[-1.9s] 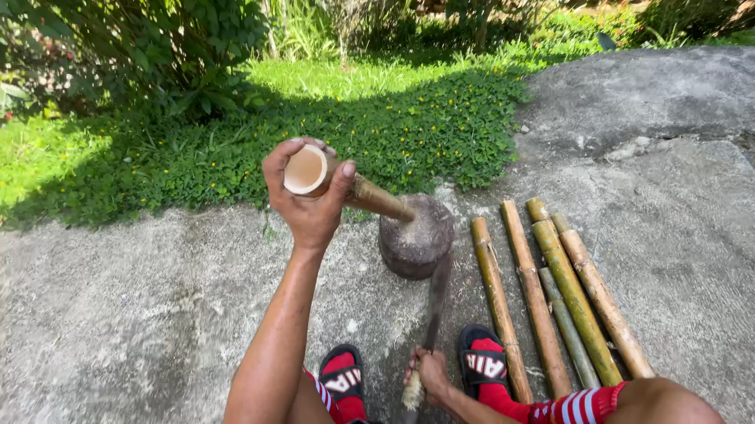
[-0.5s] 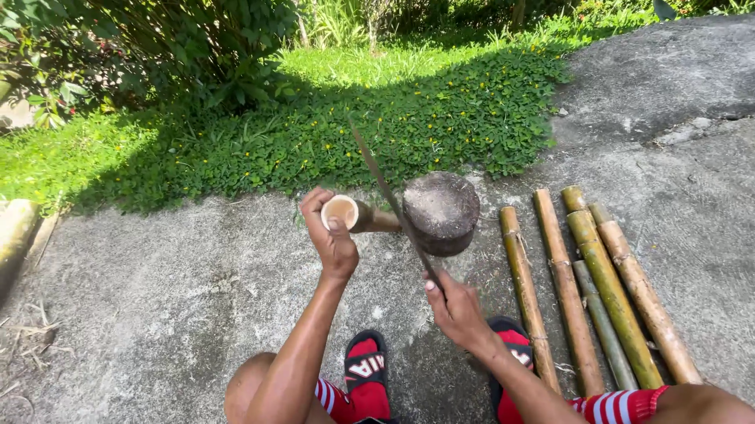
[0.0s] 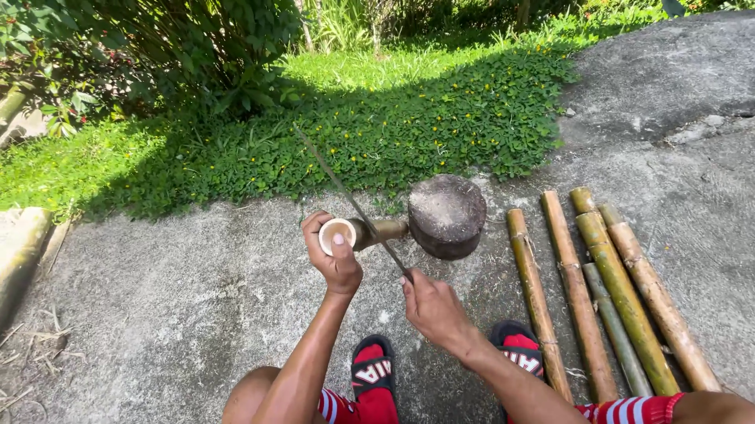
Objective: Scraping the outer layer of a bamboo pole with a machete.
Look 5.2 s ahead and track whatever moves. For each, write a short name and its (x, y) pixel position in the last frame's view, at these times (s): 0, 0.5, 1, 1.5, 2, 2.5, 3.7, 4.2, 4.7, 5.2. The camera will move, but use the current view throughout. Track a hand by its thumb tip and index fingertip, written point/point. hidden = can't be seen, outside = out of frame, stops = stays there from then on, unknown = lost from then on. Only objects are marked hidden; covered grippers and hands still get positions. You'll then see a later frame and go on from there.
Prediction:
hollow bamboo pole: (366, 232) (371, 236) (370, 241) (373, 246) (375, 247) (372, 245) stops
machete: (361, 214) (366, 210) (375, 213) (379, 222) (377, 226) (405, 231) (443, 229) (391, 220) (373, 229) (391, 236)
left hand: (340, 235)/(329, 219) (350, 239)/(335, 226) (355, 249)/(338, 232) (362, 255)/(345, 238) (364, 253)/(346, 237) (361, 253)/(343, 237) (361, 256)/(347, 237) (353, 257)/(335, 242) (351, 262)/(331, 250) (357, 260)/(337, 249)
right hand: (405, 282)/(407, 285) (408, 285)/(412, 289) (409, 293)/(412, 294) (409, 291)/(412, 301) (412, 294)/(416, 294) (419, 304)/(418, 300) (430, 310)/(425, 308) (422, 300)/(418, 301) (410, 308)/(409, 306) (416, 311)/(414, 313)

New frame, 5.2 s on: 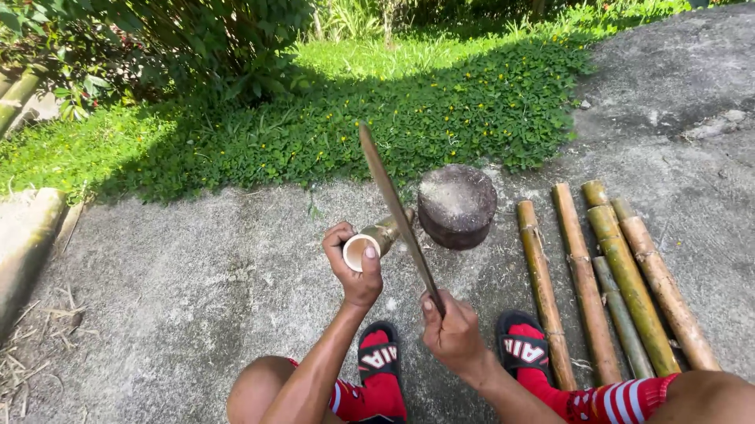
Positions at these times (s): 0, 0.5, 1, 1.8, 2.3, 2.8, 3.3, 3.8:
machete: (403, 225) (413, 235) (413, 238) (387, 218) (388, 220) (402, 230) (382, 217) (393, 225)
left hand: (370, 247)/(350, 236) (369, 247)/(349, 234) (368, 244)/(350, 234) (355, 242)/(342, 231) stops

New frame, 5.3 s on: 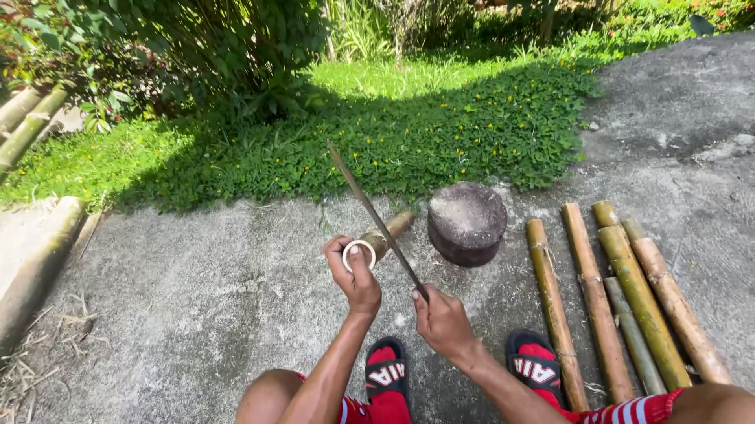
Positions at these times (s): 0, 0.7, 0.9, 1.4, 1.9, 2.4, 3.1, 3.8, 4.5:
machete: (382, 228) (386, 242) (380, 225) (390, 240) (392, 242) (386, 250) (378, 248) (366, 248) (403, 237)
left hand: (355, 249)/(351, 242) (356, 248)/(351, 241) (358, 247)/(354, 241) (362, 248)/(356, 240) (357, 246)/(355, 238) (350, 257)/(349, 249) (346, 271)/(345, 255) (352, 271)/(353, 259) (352, 268)/(353, 256)
right hand: (416, 296)/(418, 300) (412, 283)/(415, 285) (412, 286)/(413, 291) (417, 287)/(419, 286) (419, 287)/(422, 294) (420, 297)/(415, 287) (416, 302)/(416, 298) (418, 301)/(420, 300) (433, 283)/(439, 289)

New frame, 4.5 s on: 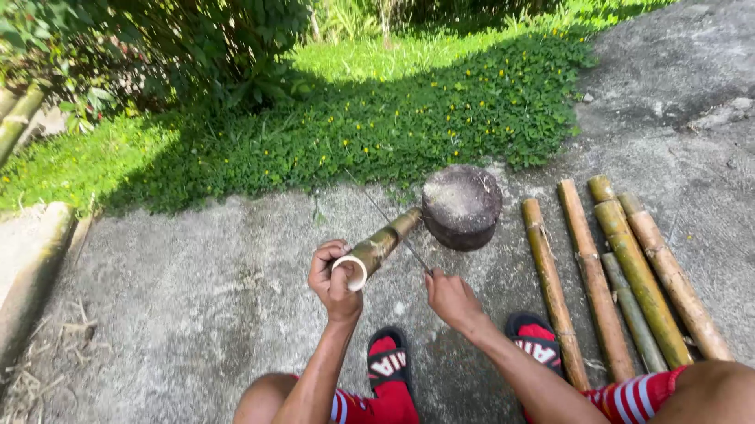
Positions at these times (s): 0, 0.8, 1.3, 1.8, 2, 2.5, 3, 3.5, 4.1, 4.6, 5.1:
machete: (395, 231) (358, 249) (356, 246) (368, 244) (364, 243) (348, 239) (355, 247) (342, 247) (344, 241) (341, 237) (347, 243)
left hand: (342, 268)/(342, 255) (335, 276)/(328, 261) (332, 278)/(324, 263) (329, 275)/(321, 259) (331, 277)/(323, 261) (329, 278)/(323, 263) (326, 284)/(319, 270) (329, 278)/(321, 263) (327, 279)/(319, 266) (324, 275)/(316, 263) (328, 282)/(322, 268)
right hand: (428, 276)/(434, 281) (405, 300)/(405, 289) (405, 300)/(404, 290) (409, 292)/(410, 289) (404, 291)/(404, 286) (403, 300)/(401, 291) (398, 298)/(399, 292) (397, 304)/(397, 298) (396, 294)/(401, 287) (395, 288)/(395, 285) (399, 293)/(400, 288)

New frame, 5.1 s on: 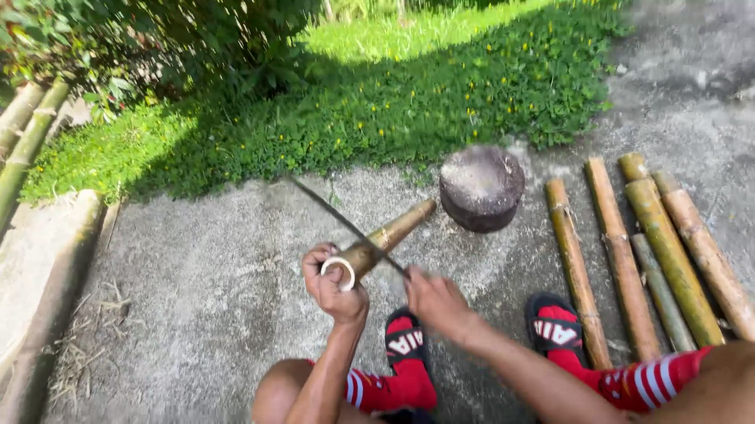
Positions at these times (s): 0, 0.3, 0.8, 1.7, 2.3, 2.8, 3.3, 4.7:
hollow bamboo pole: (375, 245) (374, 242) (375, 241) (374, 245) (372, 243) (366, 240) (360, 237) (362, 206)
machete: (355, 231) (356, 231) (365, 226) (348, 233) (364, 224) (378, 215) (384, 216) (450, 197)
left hand: (334, 273)/(329, 259) (334, 269)/(328, 256) (336, 269)/(327, 254) (331, 273)/(324, 258) (330, 272)/(321, 257) (319, 269)/(309, 255) (309, 265)/(305, 244) (292, 226)/(307, 195)
right hand: (410, 282)/(410, 276) (413, 281)/(413, 271) (417, 275)/(419, 276) (405, 285)/(409, 280) (414, 273)/(414, 276) (417, 259)/(422, 261) (421, 257)/(422, 259) (473, 248)/(473, 245)

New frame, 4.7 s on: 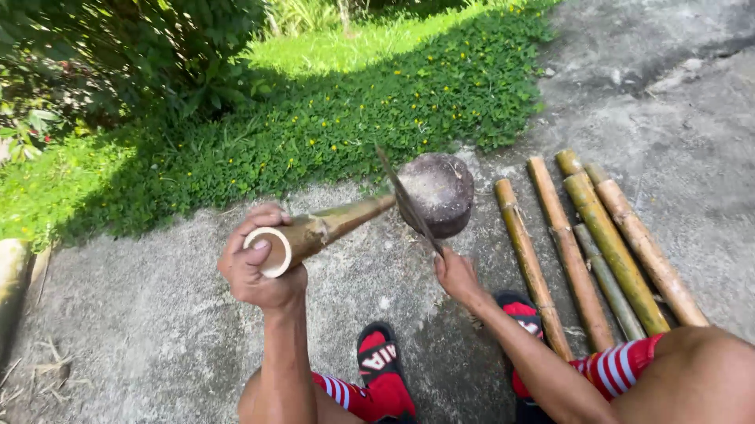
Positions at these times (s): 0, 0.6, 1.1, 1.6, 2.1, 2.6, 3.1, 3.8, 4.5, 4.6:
hollow bamboo pole: (327, 225) (394, 198) (388, 199) (387, 196) (387, 195) (396, 206) (403, 207) (401, 204) (400, 205) (397, 209)
machete: (412, 208) (418, 217) (336, 181) (357, 173) (344, 179) (341, 186) (325, 203) (327, 206) (334, 207) (353, 193)
left hand: (258, 252)/(271, 219) (327, 194)/(326, 180) (353, 206)/(322, 199) (334, 205)/(309, 199) (329, 205)/(306, 202) (340, 234)/(324, 217) (360, 237)/(332, 225) (365, 239)/(339, 224) (354, 238)/(333, 223) (352, 237)/(329, 222)
right hand: (438, 255)/(438, 252) (439, 260)/(439, 242) (405, 249)/(410, 234) (409, 237)/(412, 230) (405, 243)/(407, 228) (407, 261)/(408, 244) (404, 281)/(407, 261) (413, 280)/(414, 259) (415, 272)/(417, 249) (417, 263)/(419, 247)

